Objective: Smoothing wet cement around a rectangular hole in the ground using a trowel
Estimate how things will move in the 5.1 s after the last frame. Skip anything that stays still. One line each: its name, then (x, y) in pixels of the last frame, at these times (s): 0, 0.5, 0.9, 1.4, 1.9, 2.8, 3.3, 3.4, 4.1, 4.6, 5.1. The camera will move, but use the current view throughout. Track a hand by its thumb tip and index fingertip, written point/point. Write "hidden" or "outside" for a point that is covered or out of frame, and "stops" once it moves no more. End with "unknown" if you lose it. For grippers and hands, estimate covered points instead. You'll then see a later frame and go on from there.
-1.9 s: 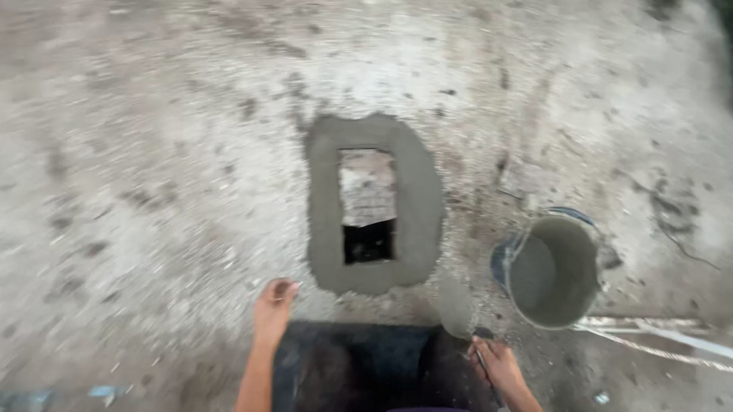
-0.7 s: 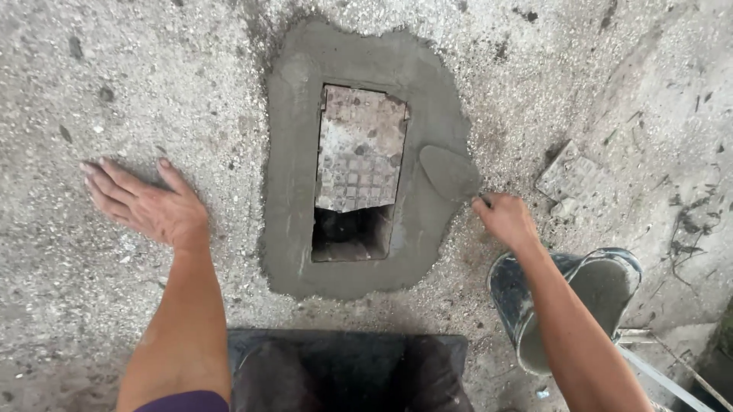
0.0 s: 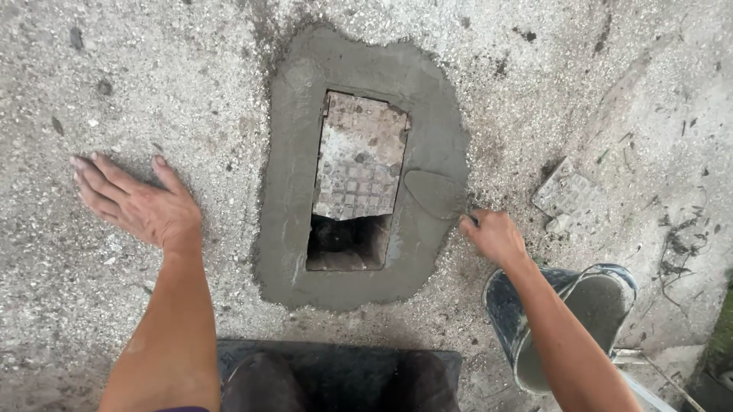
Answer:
metal masonry trowel: (443, 199) (461, 172) (497, 165) (473, 174) (483, 207) (503, 231) (586, 347) (584, 347) (542, 334) (566, 358) (468, 323)
left hand: (153, 152)/(86, 156) (154, 149)/(88, 155) (154, 151)/(86, 157) (153, 150)/(88, 155) (152, 149)/(88, 155) (151, 151)/(87, 156) (156, 196)/(132, 173) (157, 204)/(129, 169) (148, 204)/(122, 169) (134, 162)/(104, 168) (156, 156)/(88, 156)
right hand: (463, 218)/(470, 219) (483, 191)/(489, 213) (515, 188)/(518, 207) (497, 192)/(500, 211) (513, 221)/(524, 241) (522, 241)/(534, 245) (597, 385)/outside (587, 377)/(591, 400) (537, 353)/(530, 371) (566, 387)/(555, 398) (472, 365)/(456, 362)

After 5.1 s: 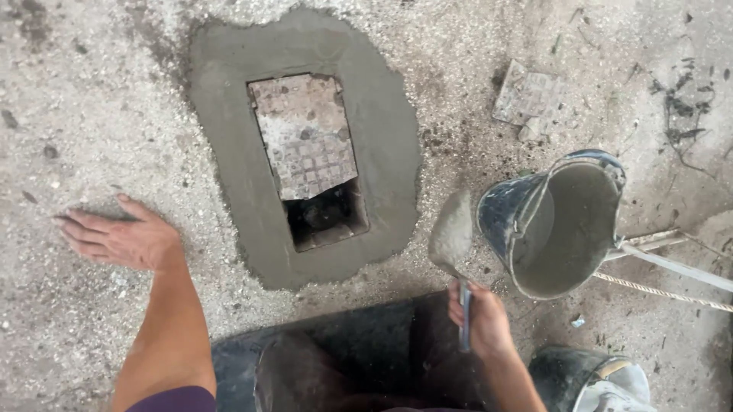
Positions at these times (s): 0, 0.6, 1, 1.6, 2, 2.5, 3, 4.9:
metal masonry trowel: (455, 250) (419, 222) (407, 206) (431, 216) (432, 190) (435, 194) (435, 225) hidden
right hand: (469, 286)/(452, 288) (419, 254)/(424, 272) (415, 230)/(418, 249) (442, 240)/(437, 255) (445, 212)/(439, 228) (447, 213)/(443, 221) (449, 244)/(448, 266) unknown

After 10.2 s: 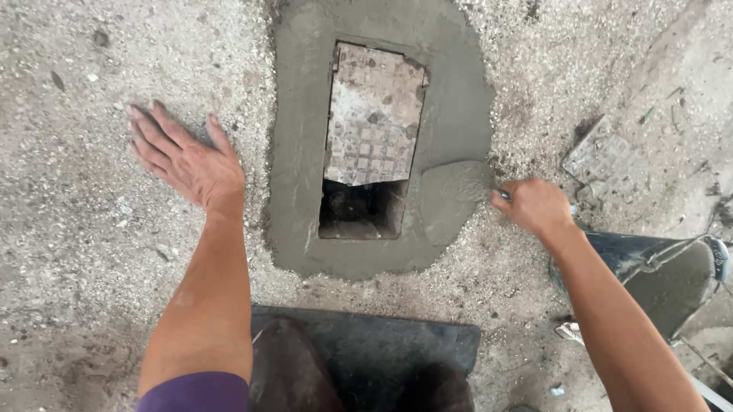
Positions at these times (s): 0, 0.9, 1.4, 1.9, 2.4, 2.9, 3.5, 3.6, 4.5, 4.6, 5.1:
metal masonry trowel: (467, 185) (460, 167) (444, 241) (456, 195) (459, 162) (448, 237) (467, 144) (467, 129) (458, 150) (453, 178) (472, 142)
right hand: (493, 190)/(509, 201) (477, 189)/(489, 204) (467, 255)/(477, 279) (482, 204)/(493, 213) (480, 174)/(486, 182) (475, 247)/(482, 260) (499, 151)/(511, 165) (496, 145)/(515, 155) (477, 173)/(488, 192) (470, 198)/(483, 215) (498, 158)/(507, 183)

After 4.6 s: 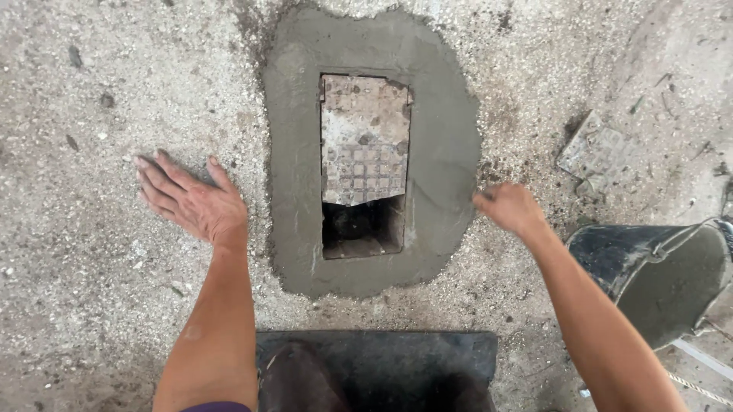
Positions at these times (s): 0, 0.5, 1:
metal masonry trowel: (448, 189) (462, 153) (449, 225)
right hand: (466, 208)/(482, 222) (489, 166)/(501, 189) (474, 235)/(487, 258)

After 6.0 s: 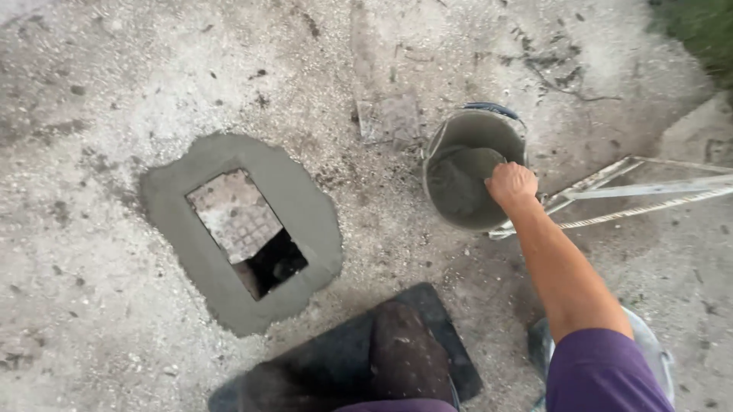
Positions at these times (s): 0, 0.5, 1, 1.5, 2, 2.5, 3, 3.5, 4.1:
metal masonry trowel: (481, 167) (456, 196) (478, 196) (383, 277) (358, 274) (359, 260) (351, 255) (337, 244) (330, 244)
right hand: (489, 179)/(503, 185) (466, 204)/(474, 215) (491, 213)/(488, 223) (403, 289)/(396, 300) (357, 296)/(362, 298) (365, 292)/(375, 298) (364, 259)/(377, 261) (345, 241)/(361, 238) (340, 240)/(354, 240)

